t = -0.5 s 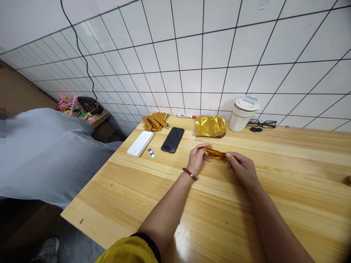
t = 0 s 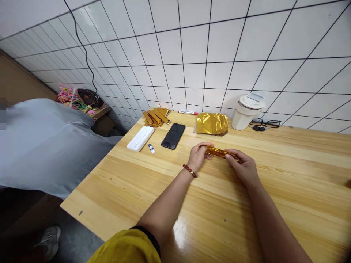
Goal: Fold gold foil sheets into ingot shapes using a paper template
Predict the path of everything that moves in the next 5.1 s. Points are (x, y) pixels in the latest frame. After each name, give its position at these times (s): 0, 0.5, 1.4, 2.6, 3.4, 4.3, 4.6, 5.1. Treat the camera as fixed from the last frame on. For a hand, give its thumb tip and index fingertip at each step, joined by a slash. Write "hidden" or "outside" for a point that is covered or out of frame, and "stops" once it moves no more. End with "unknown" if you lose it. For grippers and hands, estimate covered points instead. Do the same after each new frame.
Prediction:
folded gold foil sheet: (218, 152) (217, 152) (218, 153) (223, 156) (229, 154) (225, 152) (225, 154) (229, 154)
left hand: (209, 147)/(212, 146) (211, 148)/(212, 142) (223, 161)/(220, 147) (222, 159)/(226, 158) (219, 155)/(223, 153) (216, 147)/(218, 145) (219, 151)/(223, 148) (222, 153)/(226, 150)
right hand: (225, 155)/(224, 151) (228, 154)/(223, 152) (232, 150)/(226, 151) (225, 155)/(224, 152) (229, 154)/(231, 147) (238, 150)/(230, 145) (233, 151)/(230, 148) (225, 154)/(240, 141)

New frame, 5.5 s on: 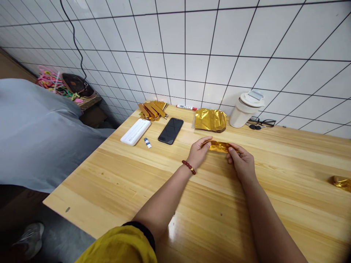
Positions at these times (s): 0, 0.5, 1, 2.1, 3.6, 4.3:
folded gold foil sheet: (220, 147) (223, 148) (223, 148) (223, 150) (217, 157) (217, 165)
left hand: (213, 142)/(214, 137) (216, 144)/(220, 141) (215, 142)/(218, 137) (220, 146)/(222, 137) (217, 144)/(217, 139) (215, 142)/(217, 140)

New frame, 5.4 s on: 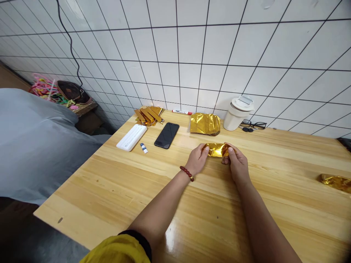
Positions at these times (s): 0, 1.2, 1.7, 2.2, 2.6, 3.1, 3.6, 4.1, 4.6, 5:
left hand: (208, 146)/(210, 149) (207, 143)/(211, 146) (207, 144)/(208, 144) (207, 145)/(209, 146) (204, 144)/(208, 143) (203, 145)/(207, 142) (203, 145)/(209, 143) (205, 145)/(208, 142) (207, 145)/(210, 143) (208, 145)/(208, 140)
right hand: (228, 148)/(223, 143) (223, 149)/(217, 146) (223, 149)/(217, 146) (229, 150)/(221, 151) (228, 148)/(216, 151) (229, 148)/(219, 146) (229, 149)/(220, 145) (231, 149)/(221, 146) (234, 149)/(221, 146) (233, 149)/(225, 146)

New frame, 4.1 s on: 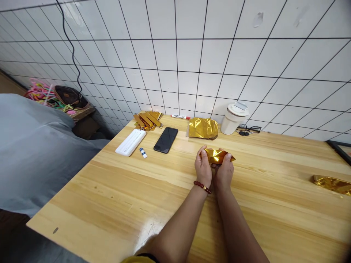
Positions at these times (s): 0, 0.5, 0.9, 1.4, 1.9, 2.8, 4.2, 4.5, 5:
left hand: (204, 149)/(207, 147) (206, 149)/(209, 148) (207, 149)/(207, 144) (205, 148)/(205, 146) (200, 148)/(202, 147) (200, 148)/(204, 148) (209, 156)/(211, 148) (207, 152)/(207, 147) (205, 147)/(207, 148)
right hand: (229, 153)/(219, 150) (231, 153)/(219, 150) (231, 152)/(223, 150) (226, 152)/(223, 152) (223, 152)/(215, 154) (223, 153)/(219, 152) (224, 151)/(222, 152) (226, 151)/(225, 152) (221, 151)/(218, 152)

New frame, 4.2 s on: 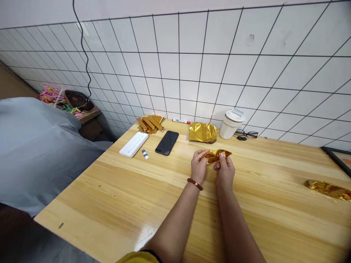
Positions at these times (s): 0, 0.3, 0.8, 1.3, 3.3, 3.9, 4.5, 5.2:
folded gold foil sheet: (216, 156) (215, 155) (212, 157) (211, 157) (211, 158) (213, 156) (214, 160) (204, 159)
left hand: (208, 158)/(209, 151) (205, 154)/(206, 150) (204, 150)/(205, 151) (200, 149)/(205, 151) (204, 150)/(207, 151) (198, 148)/(205, 148) (203, 149)/(207, 153) (201, 149)/(194, 144)

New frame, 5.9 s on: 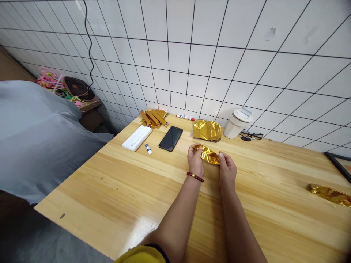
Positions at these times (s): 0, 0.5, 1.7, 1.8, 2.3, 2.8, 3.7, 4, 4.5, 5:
folded gold foil sheet: (209, 155) (216, 152) (218, 155) (217, 154) (222, 155) (218, 154) (218, 155) (215, 153) (210, 153) (219, 155)
left hand: (202, 147)/(198, 145) (208, 146)/(208, 144) (212, 147)/(210, 144) (210, 146)/(210, 144) (216, 149)/(212, 142) (211, 147)/(210, 144) (211, 147)/(210, 145) (221, 155)/(210, 142) (203, 148)/(202, 145) (217, 151)/(212, 146)
right hand: (220, 154)/(218, 153) (224, 153)/(221, 154) (228, 153)/(221, 155) (226, 153)/(219, 156) (233, 154)/(225, 155) (227, 154)/(223, 153) (228, 153)/(223, 154) (222, 154)/(221, 151) (219, 156)/(218, 153) (226, 152)/(223, 154)

